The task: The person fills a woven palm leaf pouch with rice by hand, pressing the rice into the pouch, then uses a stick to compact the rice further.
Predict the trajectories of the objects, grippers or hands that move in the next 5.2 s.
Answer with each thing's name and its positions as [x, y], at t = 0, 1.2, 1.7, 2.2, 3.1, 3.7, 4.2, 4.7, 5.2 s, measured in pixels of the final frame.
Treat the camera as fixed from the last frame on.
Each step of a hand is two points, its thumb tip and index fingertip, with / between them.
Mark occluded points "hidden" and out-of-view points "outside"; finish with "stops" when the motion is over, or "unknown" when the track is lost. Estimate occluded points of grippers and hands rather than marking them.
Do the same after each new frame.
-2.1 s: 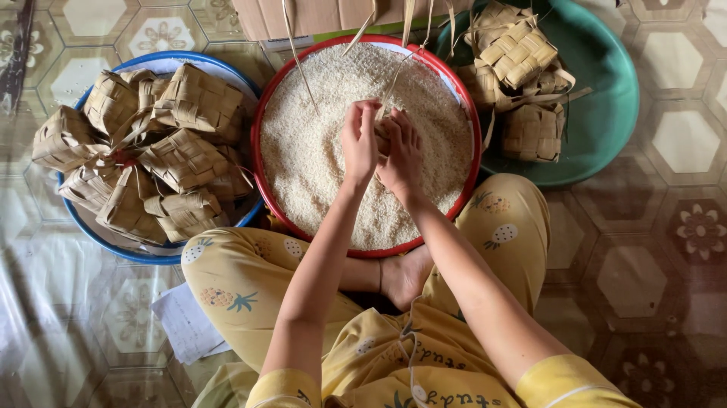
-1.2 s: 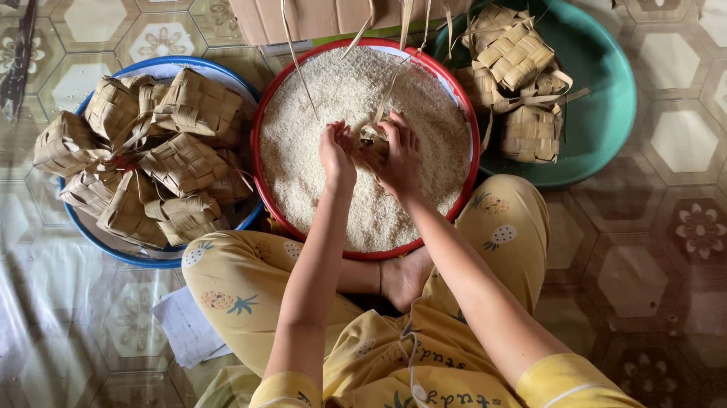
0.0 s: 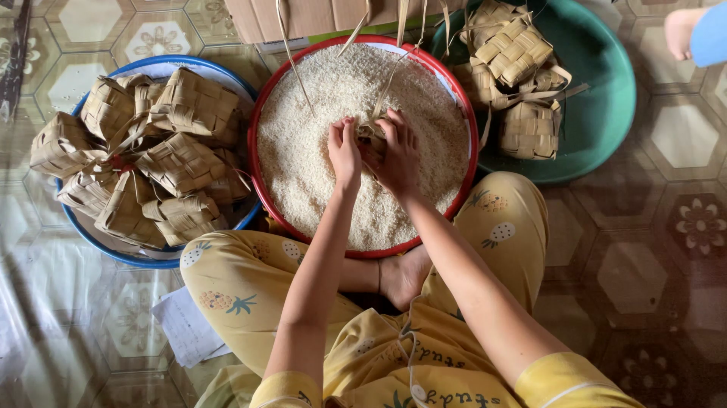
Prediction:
woven palm leaf pouch: [373, 143] [375, 142] [371, 144] [384, 148] [384, 148] [384, 148] [370, 152] [374, 147] [354, 135]
left hand: [350, 121]/[354, 121] [353, 112]/[361, 109] [338, 135]/[344, 134] [320, 157]/[340, 147] [313, 133]/[330, 123] [313, 127]/[324, 121] [341, 132]/[338, 120] [345, 133]/[346, 119] [338, 100]/[331, 94]
right hand: [357, 151]/[376, 122] [361, 145]/[377, 120] [352, 144]/[373, 110] [300, 121]/[318, 85] [307, 111]/[312, 113] [308, 129]/[313, 127] [389, 114]/[388, 110] [392, 152]/[397, 151] [360, 148]/[358, 133]

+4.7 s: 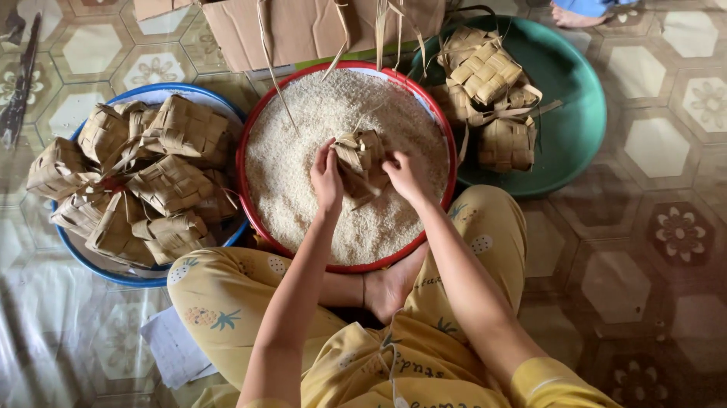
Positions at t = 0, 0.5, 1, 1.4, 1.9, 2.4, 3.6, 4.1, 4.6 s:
woven palm leaf pouch: [360, 164] [339, 153] [327, 158] [337, 154] [348, 153] [349, 153] [349, 159] stops
left hand: [334, 152]/[334, 140] [325, 122]/[319, 117] [325, 129]/[316, 122] [349, 151]/[338, 122] [369, 163]/[359, 133] [370, 163]/[360, 135] stops
right hand: [380, 170]/[386, 168] [348, 166]/[347, 152] [332, 177]/[327, 171] [361, 176]/[355, 167] [392, 137]/[388, 129] [393, 113]/[381, 108] [377, 118]/[366, 110] [397, 128]/[395, 127] [387, 121]/[376, 118]

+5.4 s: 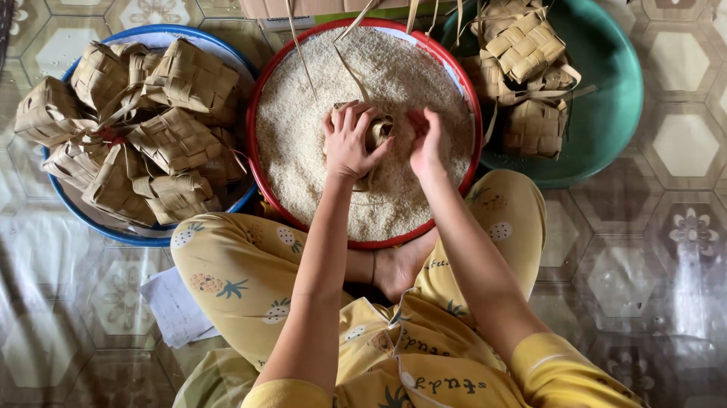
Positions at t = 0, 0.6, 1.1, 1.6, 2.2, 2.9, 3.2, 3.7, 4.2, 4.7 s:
right hand: [428, 106]/[418, 107] [410, 97]/[396, 90] [461, 104]/[451, 102] [443, 100]/[428, 94] [464, 91]/[447, 85] [438, 100]/[421, 90] [410, 104]/[394, 98] [432, 105]/[418, 105] [416, 104]/[398, 97] [453, 103]/[445, 102]

